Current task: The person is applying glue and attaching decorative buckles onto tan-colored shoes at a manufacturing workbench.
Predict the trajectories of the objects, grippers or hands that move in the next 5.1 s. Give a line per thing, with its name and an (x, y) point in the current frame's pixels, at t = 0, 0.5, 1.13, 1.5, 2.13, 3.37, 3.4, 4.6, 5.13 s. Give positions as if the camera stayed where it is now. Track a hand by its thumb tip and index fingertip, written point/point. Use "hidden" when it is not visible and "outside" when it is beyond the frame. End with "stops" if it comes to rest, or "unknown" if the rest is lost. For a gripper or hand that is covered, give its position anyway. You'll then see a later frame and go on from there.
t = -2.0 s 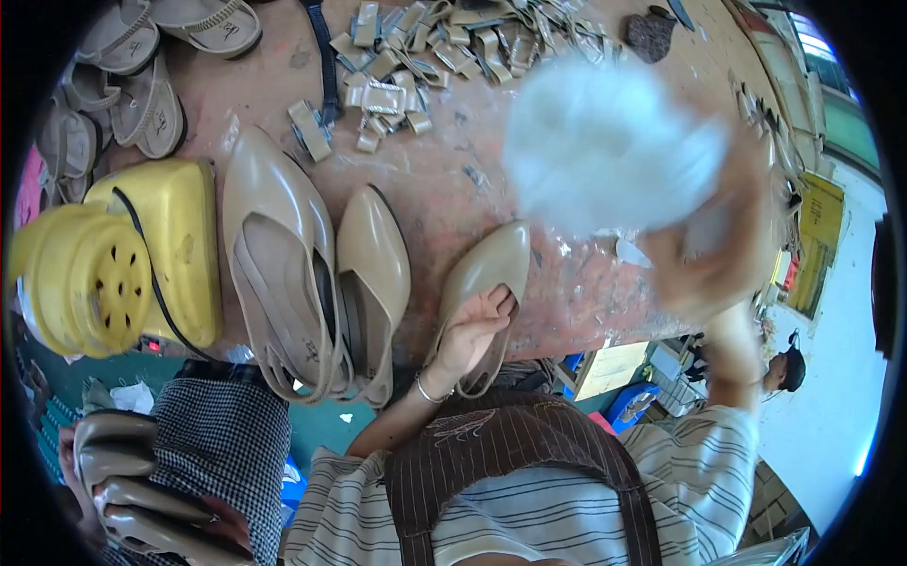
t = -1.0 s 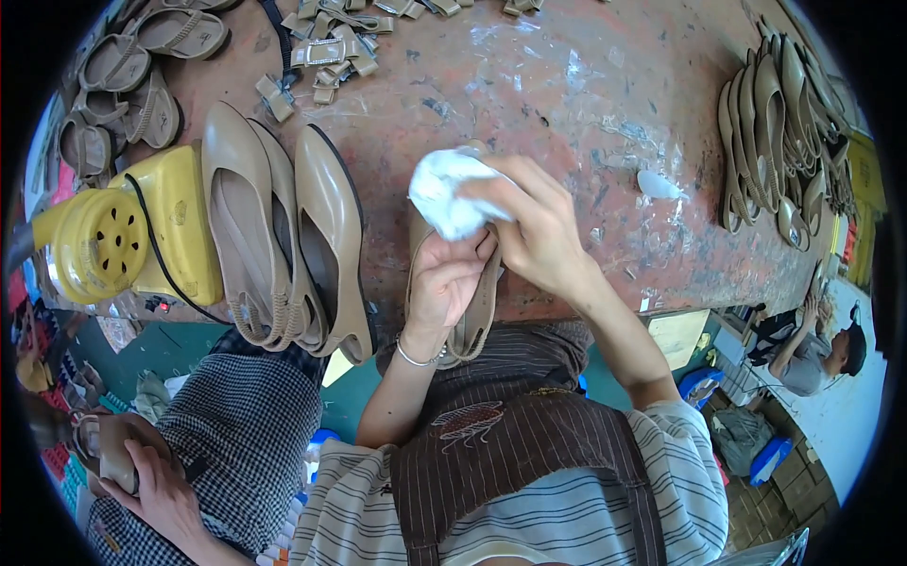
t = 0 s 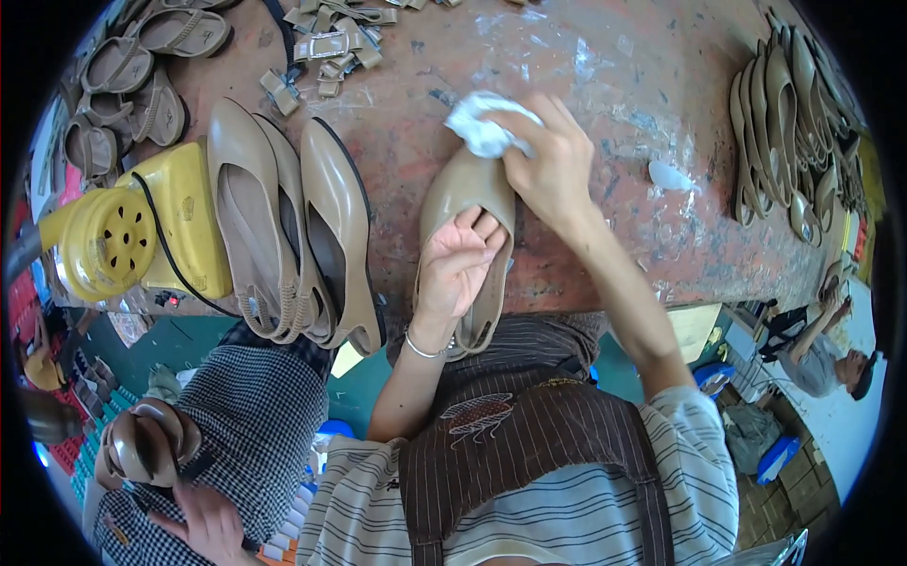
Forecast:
white wiping cloth: (489, 123) (507, 151) (742, 199) (704, 154) stops
small white glue bottle: (670, 177) (670, 177) (670, 177) (670, 177) (670, 177) (574, 242) (567, 242) (552, 239) (658, 199)
tan slingback shoe: (466, 226) (468, 229) (468, 231) (470, 230) (474, 229) (490, 261) stops
left hand: (492, 257)/(483, 213) (489, 259)/(484, 177) (481, 251)/(476, 187) (484, 249)/(474, 186) (496, 239)/(483, 183) (499, 262)/(497, 253) (499, 264)/(499, 247) (503, 261)/(504, 236) (500, 260)/(502, 252)
right hand: (516, 139)/(492, 116) (526, 174)/(511, 145) (739, 198)/(748, 185) (767, 192)/(773, 186) (552, 12)/outside (561, 250)/(570, 226) (553, 256)/(560, 230) (549, 248)/(558, 232) (641, 200)/(657, 186)

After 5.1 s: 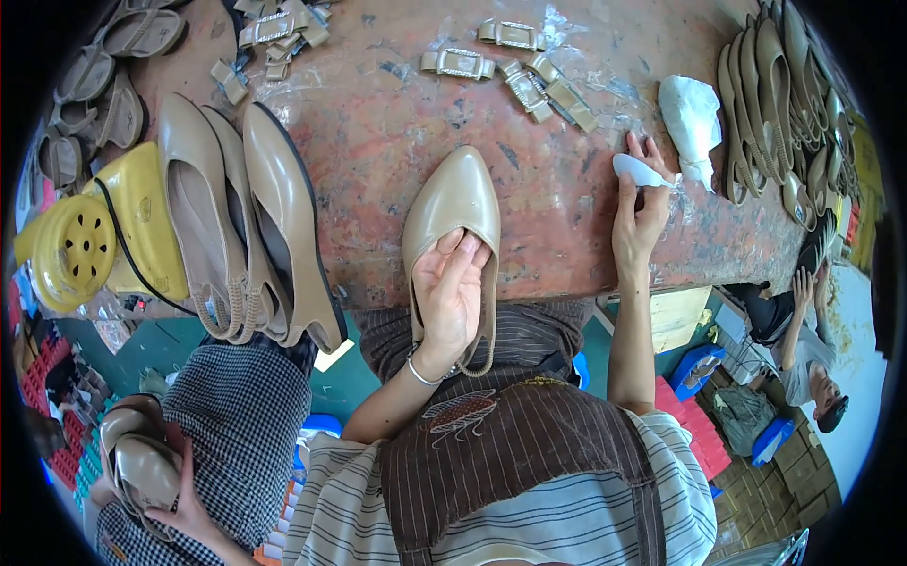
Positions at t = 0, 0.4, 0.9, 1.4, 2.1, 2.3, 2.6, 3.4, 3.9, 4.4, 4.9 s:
small white glue bottle: (641, 173) (640, 175) (640, 175) (640, 175) (640, 175) (640, 175) (640, 175) (640, 175) (640, 175) (640, 175) (594, 227)
tan slingback shoe: (452, 248) (450, 247) (451, 248) (450, 248) (451, 249) (452, 247) (449, 247) (540, 362) hidden hidden hidden
tan slingback shoe: (200, 212) (200, 212) (200, 212) (200, 212) (200, 212) (200, 212) (200, 212) (200, 212) (200, 212) (91, 215) (483, 253)
tan rhinestone bow buckle: (572, 105) (572, 105) (506, 196) (461, 208) (459, 208) (461, 203) (458, 204) (543, 395) hidden hidden hidden
left hand: (465, 245)/(466, 235) (457, 247)/(458, 234) (459, 243)/(467, 222) (458, 240)/(469, 215) (459, 234)/(463, 207) (457, 216)/(466, 197) (454, 209)/(461, 195) (482, 370)/(516, 308) (71, 147)/(54, 144) (98, 285)/(100, 278) (432, 293)/(419, 278)
right hand: (622, 173)/(640, 158) (577, 153)/(591, 122) (521, 192)/(521, 186) (476, 200)/(474, 193) (473, 202)/(469, 192) (473, 200)/(491, 170) (474, 199)/(512, 156) (535, 212)/(533, 198) (551, 233)/(555, 219) (613, 180)/(642, 163) (568, 231)/(579, 209)

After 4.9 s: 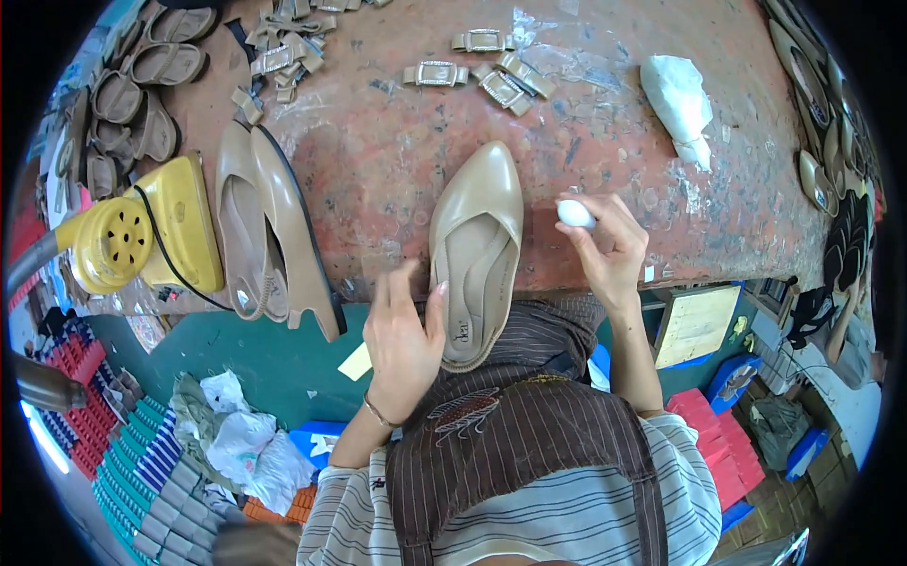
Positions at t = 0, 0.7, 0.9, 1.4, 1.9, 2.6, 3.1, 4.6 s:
white wiping cloth: (677, 106) (677, 106) (677, 106) (725, 136) (477, 231) (687, 145) stops
small white glue bottle: (575, 214) (585, 162) (582, 163) (582, 163) (582, 163) (582, 163) (576, 174) (506, 209)
tan slingback shoe: (476, 248) (478, 242) (474, 242) (461, 253) (431, 302) (446, 251) (449, 247) (454, 248)
left hand: (429, 286)/(417, 273) (495, 244)/(486, 204) (497, 249)/(484, 196) (504, 293)/(496, 250) (498, 317)/(499, 275) (461, 260)/(446, 208) (458, 256)/(448, 240) (467, 257)/(458, 214)
right hand: (559, 224)/(567, 200) (581, 170)/(588, 147) (630, 182)/(644, 156) (698, 164)/(739, 141) (493, 275)/(477, 240) (681, 190)/(695, 147) (565, 180)/(575, 160) (521, 218)/(522, 199)

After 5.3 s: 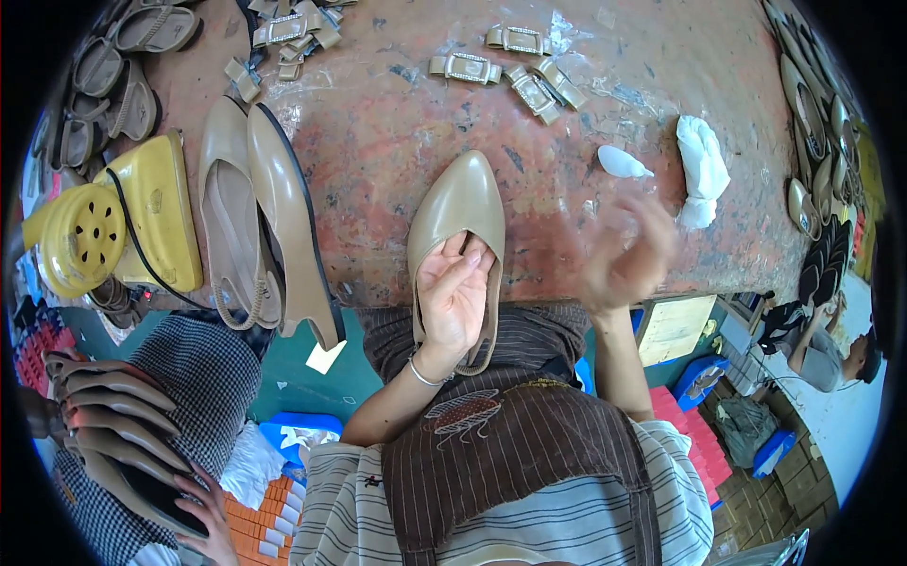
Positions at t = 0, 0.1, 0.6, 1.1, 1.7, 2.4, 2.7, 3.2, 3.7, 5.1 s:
small white glue bottle: (622, 163) (622, 163) (622, 163) (622, 163) (622, 163) (622, 163) (622, 163) (622, 163) (622, 163) (590, 232)
tan slingback shoe: (456, 252) (454, 252) (456, 252) (454, 253) (455, 252) (478, 276) (482, 293) (587, 351) hidden hidden
tan slingback shoe: (232, 212) (232, 212) (232, 212) (232, 212) (232, 212) (232, 212) (232, 212) (232, 212) (232, 212) (507, 251)
tan rhinestone bow buckle: (533, 93) (533, 93) (486, 192) (469, 205) (468, 202) (485, 269) (505, 292) (605, 353) hidden hidden
left hand: (469, 261)/(466, 253) (465, 258)/(465, 243) (460, 243)/(468, 230) (457, 240)/(472, 216) (455, 217)/(470, 197) (470, 264)/(487, 232) (498, 301)/(503, 261) (611, 364)/(615, 307) (100, 108)/(78, 118) (536, 271)/(523, 221)
right hand: (599, 204)/(620, 181) (551, 158)/(558, 130) (519, 200)/(507, 174) (498, 230)/(477, 201) (496, 234)/(477, 205) (503, 282)/(528, 219) (521, 308)/(540, 241) (528, 252)/(525, 231) (540, 240)/(533, 227) (578, 237)/(587, 213)

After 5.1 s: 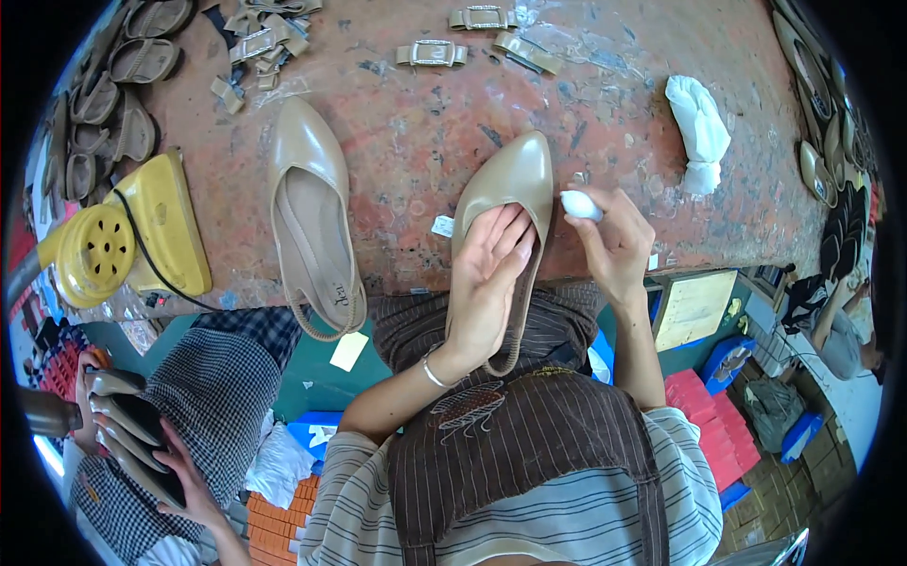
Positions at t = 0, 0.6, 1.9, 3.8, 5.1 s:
small white glue bottle: (580, 205) (531, 205) (540, 195) (631, 133) (631, 133)
tan slingback shoe: (503, 233) (476, 229) (475, 230) (477, 234) (80, 123)
tan rhinestone bow buckle: (527, 54) (527, 54) (527, 54) (481, 189) hidden
left hand: (528, 250)/(514, 200) (490, 235)/(471, 185) (490, 232)/(470, 185) (474, 204)/(488, 182) (111, 148)/(90, 136)
right hand: (573, 214)/(579, 187) (536, 217)/(539, 191) (550, 207)/(552, 187) (499, 185)/(512, 179) (549, 193)/(542, 196)

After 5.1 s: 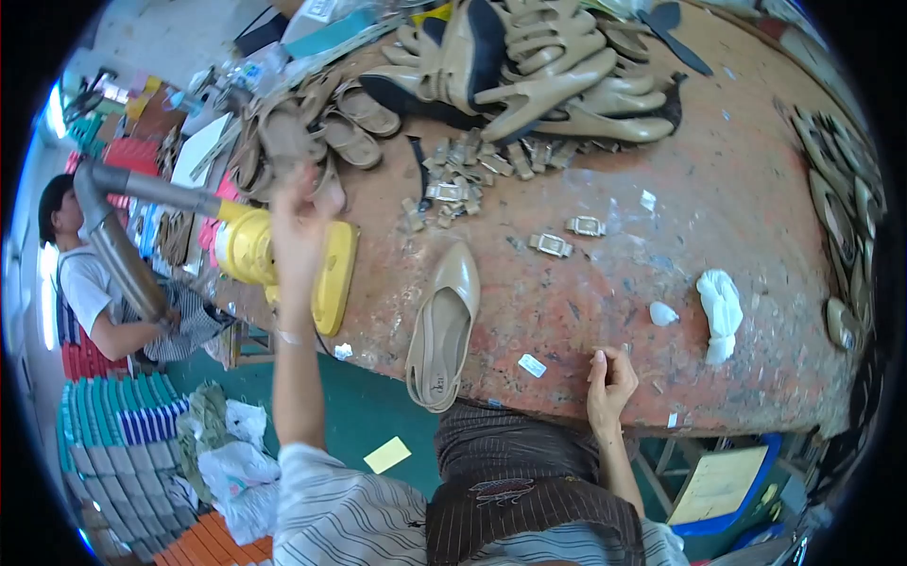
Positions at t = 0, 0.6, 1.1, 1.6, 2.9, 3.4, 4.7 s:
small white glue bottle: (662, 313) (658, 312) (590, 353) (584, 351) (608, 346) (659, 312) (659, 312)
tan slingback shoe: (444, 325) (539, 376) stops
tan rhinestone bow buckle: (551, 245) (551, 245) (551, 245) (551, 245) (551, 245) (551, 245) (561, 340)
left hand: (337, 198)/(316, 174) (509, 390)/(508, 354) (556, 369)/(556, 342) (556, 370)/(558, 343) (554, 369)/(556, 344) (549, 367)/(554, 347) (549, 364)/(562, 344)
right hand: (602, 354)/(597, 356) (651, 319)/(665, 308) (590, 368)/(597, 347) (588, 363)/(595, 348) (608, 359)/(611, 345) (663, 332)/(690, 314) (572, 357)/(578, 332)

